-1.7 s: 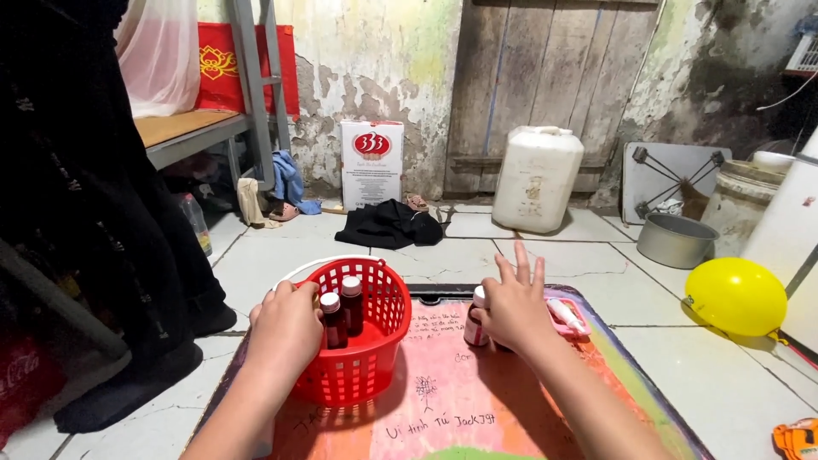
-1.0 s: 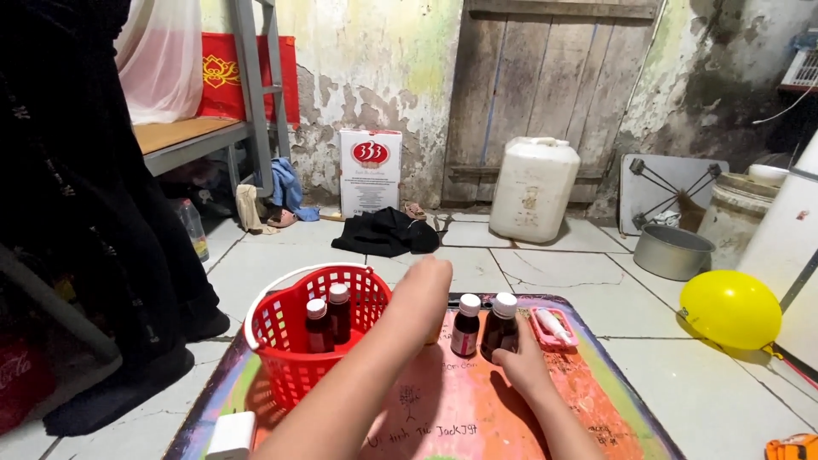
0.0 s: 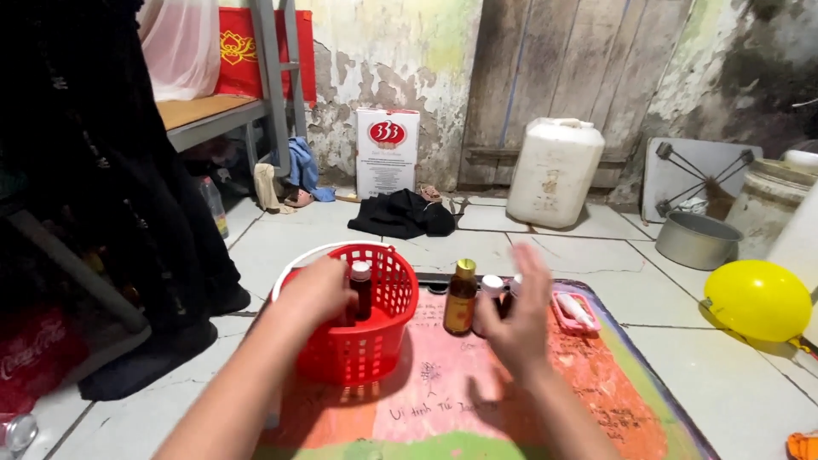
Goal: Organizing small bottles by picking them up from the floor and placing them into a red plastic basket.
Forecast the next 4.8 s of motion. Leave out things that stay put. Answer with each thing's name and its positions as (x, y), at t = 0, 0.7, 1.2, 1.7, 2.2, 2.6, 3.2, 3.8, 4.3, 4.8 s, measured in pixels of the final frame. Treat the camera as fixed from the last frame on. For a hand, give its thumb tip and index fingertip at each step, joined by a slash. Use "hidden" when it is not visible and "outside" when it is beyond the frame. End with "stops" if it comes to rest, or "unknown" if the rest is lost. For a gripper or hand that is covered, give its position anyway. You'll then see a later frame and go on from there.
small dark bottle with white cap: (360, 290) (359, 303) (539, 312) (507, 335) (503, 334) (504, 332) (507, 334) (415, 259) (382, 280) (357, 297)
small dark bottle with white cap: (345, 307) (344, 316) (342, 323) (355, 322) (476, 339) (479, 343) (360, 317) hidden hidden hidden
left hand: (356, 307)/(347, 298) (329, 301)/(341, 295) (332, 312)/(332, 305) (352, 323)/(364, 286) (478, 308)/(480, 303) (486, 318)/(491, 310) (353, 305)/(363, 294) (347, 304)/(354, 291) (344, 298)/(350, 293) (350, 307)/(347, 289)
right hand: (483, 292)/(511, 245) (358, 288)/(358, 267) (524, 302)/(552, 272) (506, 331)/(512, 309) (508, 333)/(515, 307) (507, 332)/(519, 301) (506, 332)/(518, 310) (410, 251)/(440, 216) (354, 289)/(352, 280) (438, 277)/(443, 241)

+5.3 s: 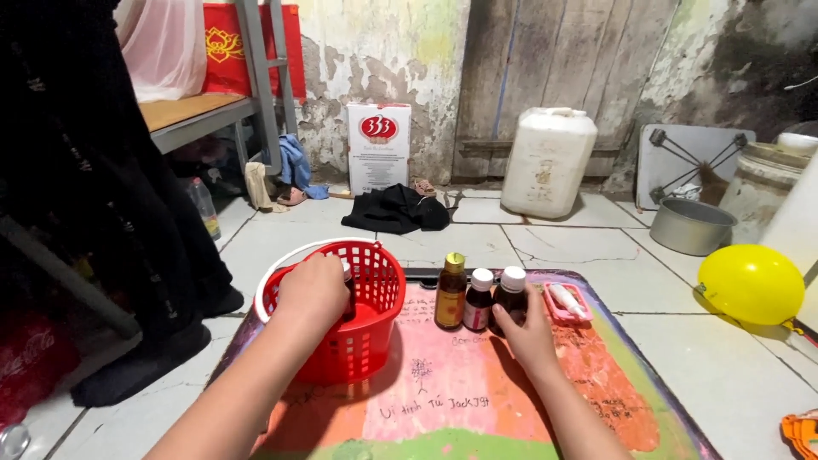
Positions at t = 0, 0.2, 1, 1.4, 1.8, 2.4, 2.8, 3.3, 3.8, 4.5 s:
amber bottle with gold cap and yellow label: (451, 293) (451, 293) (336, 280) hidden hidden hidden hidden hidden hidden hidden
large brown bottle with white cap: (509, 300) (516, 300) (528, 310) (525, 300) (350, 265) (354, 302) (354, 302) (354, 302) (351, 294) (509, 278)
dark bottle with white cap and pink label: (478, 302) (478, 302) (478, 302) (478, 302) (478, 302) (478, 302) (475, 306) (329, 294) (331, 310) (331, 310)
left hand: (340, 291)/(331, 282) (419, 258)/(404, 248) (331, 244)/(312, 207) (308, 294)/(307, 267) (314, 292)/(311, 274) (313, 292)/(309, 275) (312, 289)/(304, 272) (297, 274)/(297, 267) (312, 282)/(301, 273) (319, 291)/(303, 273)
right hand: (492, 305)/(516, 278) (498, 304)/(516, 279) (531, 298)/(532, 291) (524, 294)/(537, 271) (342, 274)/(351, 235) (370, 269)/(372, 237) (476, 287)/(475, 274) (344, 287)/(332, 263) (339, 324)/(337, 267) (495, 265)/(516, 249)

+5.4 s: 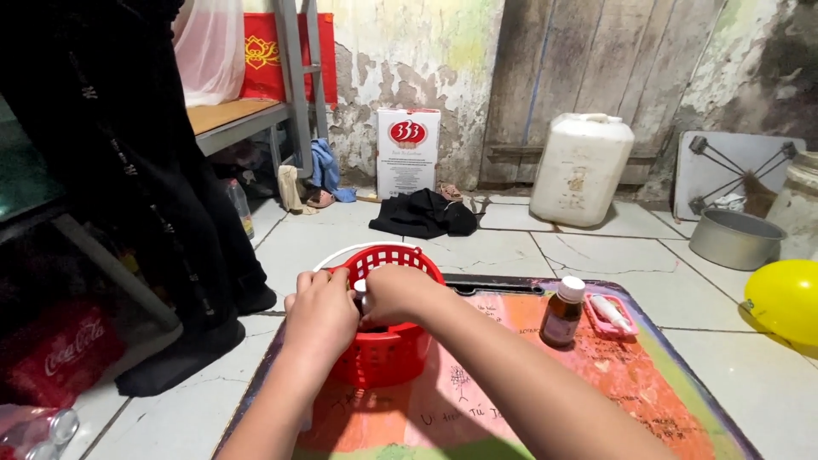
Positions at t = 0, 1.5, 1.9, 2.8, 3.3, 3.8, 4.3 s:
amber bottle with gold cap and yellow label: hidden (517, 252) (515, 268) (511, 299) stops
dark bottle with white cap and pink label: (363, 302) (534, 313) stops
small dark bottle with white cap: (387, 295) (387, 295) (387, 295) (387, 295) (386, 303) (562, 322) (557, 336)
small dark bottle with white cap: (369, 303) (369, 303) (369, 303) hidden hidden (371, 316) (401, 284)
left hand: (350, 291)/(346, 282) (509, 227)/(513, 201) (508, 283)/(513, 277) (365, 311)/(380, 306) (364, 302)/(371, 305) (359, 295)/(364, 293) (390, 263)/(387, 270)
right hand: (366, 325)/(379, 310) (584, 349)/(598, 302) (573, 345)/(581, 308) (544, 309)/(575, 266) (383, 283)/(380, 264) (556, 300)/(566, 293) (545, 319)/(571, 297)

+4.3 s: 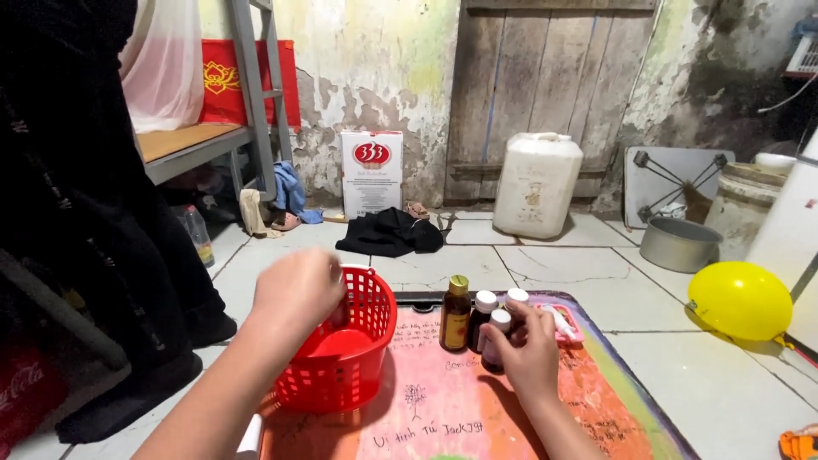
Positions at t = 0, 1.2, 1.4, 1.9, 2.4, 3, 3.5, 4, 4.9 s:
amber bottle with gold cap and yellow label: (455, 314) (455, 314) (455, 314) (455, 314) (455, 314) (455, 314) (459, 302) (309, 326) hidden
large brown bottle with white cap: (516, 307) (516, 307) (516, 307) (516, 307) (516, 307) (509, 321) (527, 323) (533, 329) (325, 310)
small dark bottle with white cap: (495, 341) (492, 339) (490, 340) (349, 303) (332, 316) stops
small dark bottle with white cap: (336, 304) (341, 295) (318, 337) hidden hidden hidden (312, 323) stops
left hand: (327, 284)/(326, 291) (339, 276)/(328, 266) (310, 317)/(313, 311) (307, 322)/(312, 317) (321, 322)/(319, 310) (364, 287)/(355, 278) (462, 271)/(459, 261) (311, 312)/(310, 298) (302, 317)/(299, 303)
right hand: (484, 326)/(507, 302) (486, 328)/(501, 314) (483, 329)/(498, 318) (339, 288)/(354, 274) (362, 285)/(361, 254) (502, 331)/(517, 300) (513, 315)/(526, 316) (540, 312)/(531, 317) (332, 322)/(334, 286)

